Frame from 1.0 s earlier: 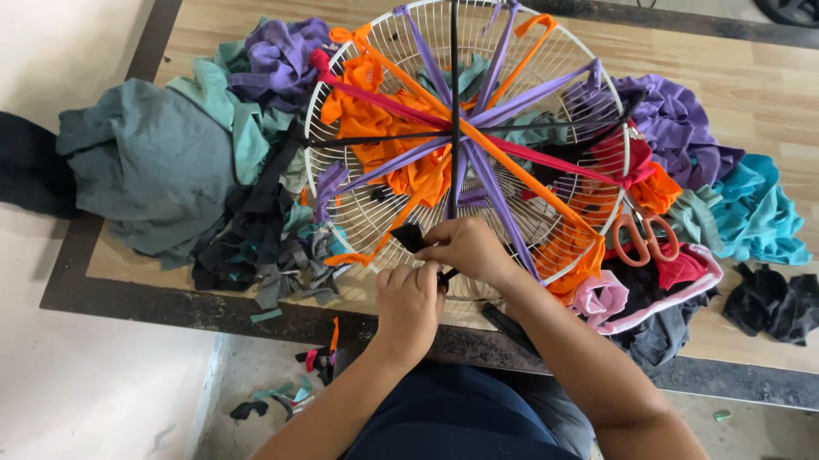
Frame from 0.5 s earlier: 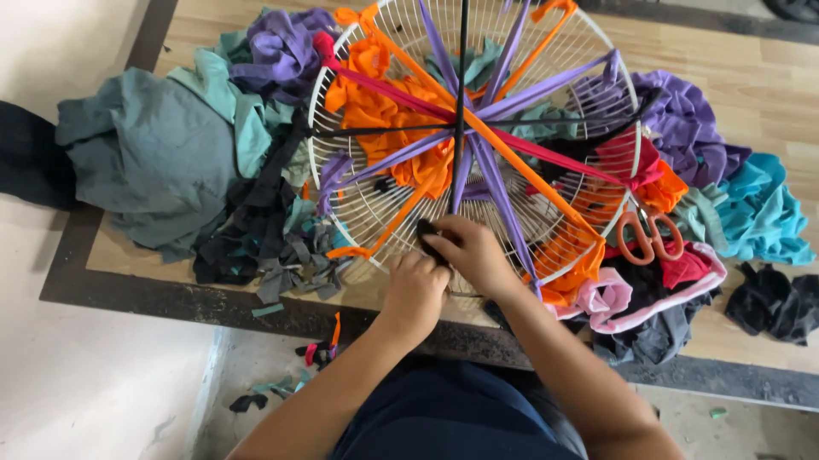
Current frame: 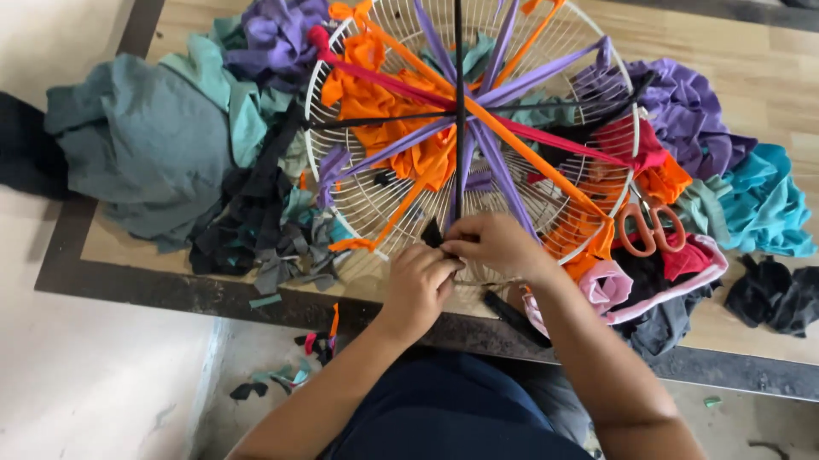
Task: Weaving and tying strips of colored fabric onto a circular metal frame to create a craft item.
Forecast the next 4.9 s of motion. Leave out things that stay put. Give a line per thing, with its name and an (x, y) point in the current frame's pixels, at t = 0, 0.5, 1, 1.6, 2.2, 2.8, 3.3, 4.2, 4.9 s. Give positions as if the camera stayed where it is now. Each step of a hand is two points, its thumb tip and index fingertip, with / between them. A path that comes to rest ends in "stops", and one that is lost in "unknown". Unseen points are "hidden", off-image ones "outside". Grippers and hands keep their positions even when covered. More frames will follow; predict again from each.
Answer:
round white wire frame with fabric spokes: (471, 125) (471, 124) (468, 133) (471, 130) (467, 131) (476, 143) stops
black fabric strip: (461, 130) (454, 126) (454, 134) (454, 132) (453, 134) (470, 146) (466, 145) stops
left hand: (451, 278)/(456, 269) (461, 283)/(460, 277) (458, 272)/(456, 263) (453, 271)/(443, 264) (447, 289)/(438, 276) (443, 288)/(451, 266) (453, 278)/(453, 275) (451, 287)/(451, 275) (458, 300)/(454, 294)
right hand: (449, 245)/(447, 234) (458, 223)/(453, 212) (460, 245)/(455, 243) (458, 264)/(460, 253) (467, 266)/(463, 247) (458, 266)/(449, 247) (443, 253)/(441, 246) (469, 286)/(474, 274) (470, 298)/(474, 283)

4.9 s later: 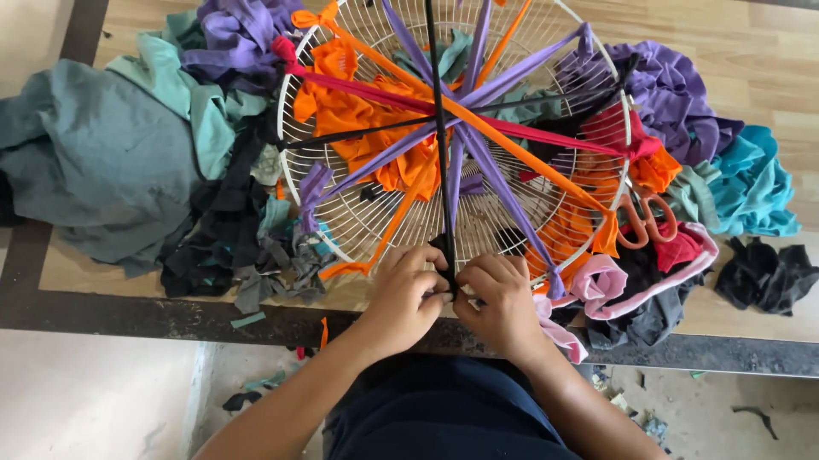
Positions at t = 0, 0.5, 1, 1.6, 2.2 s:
left hand: (445, 298)/(441, 291) (451, 299)/(441, 292) (447, 290)/(440, 286) (467, 254)/(449, 261) (447, 245)/(428, 253)
right hand: (458, 296)/(462, 281) (453, 301)/(463, 287) (455, 305)/(463, 288) (463, 308)/(466, 302) (474, 312)/(476, 300)

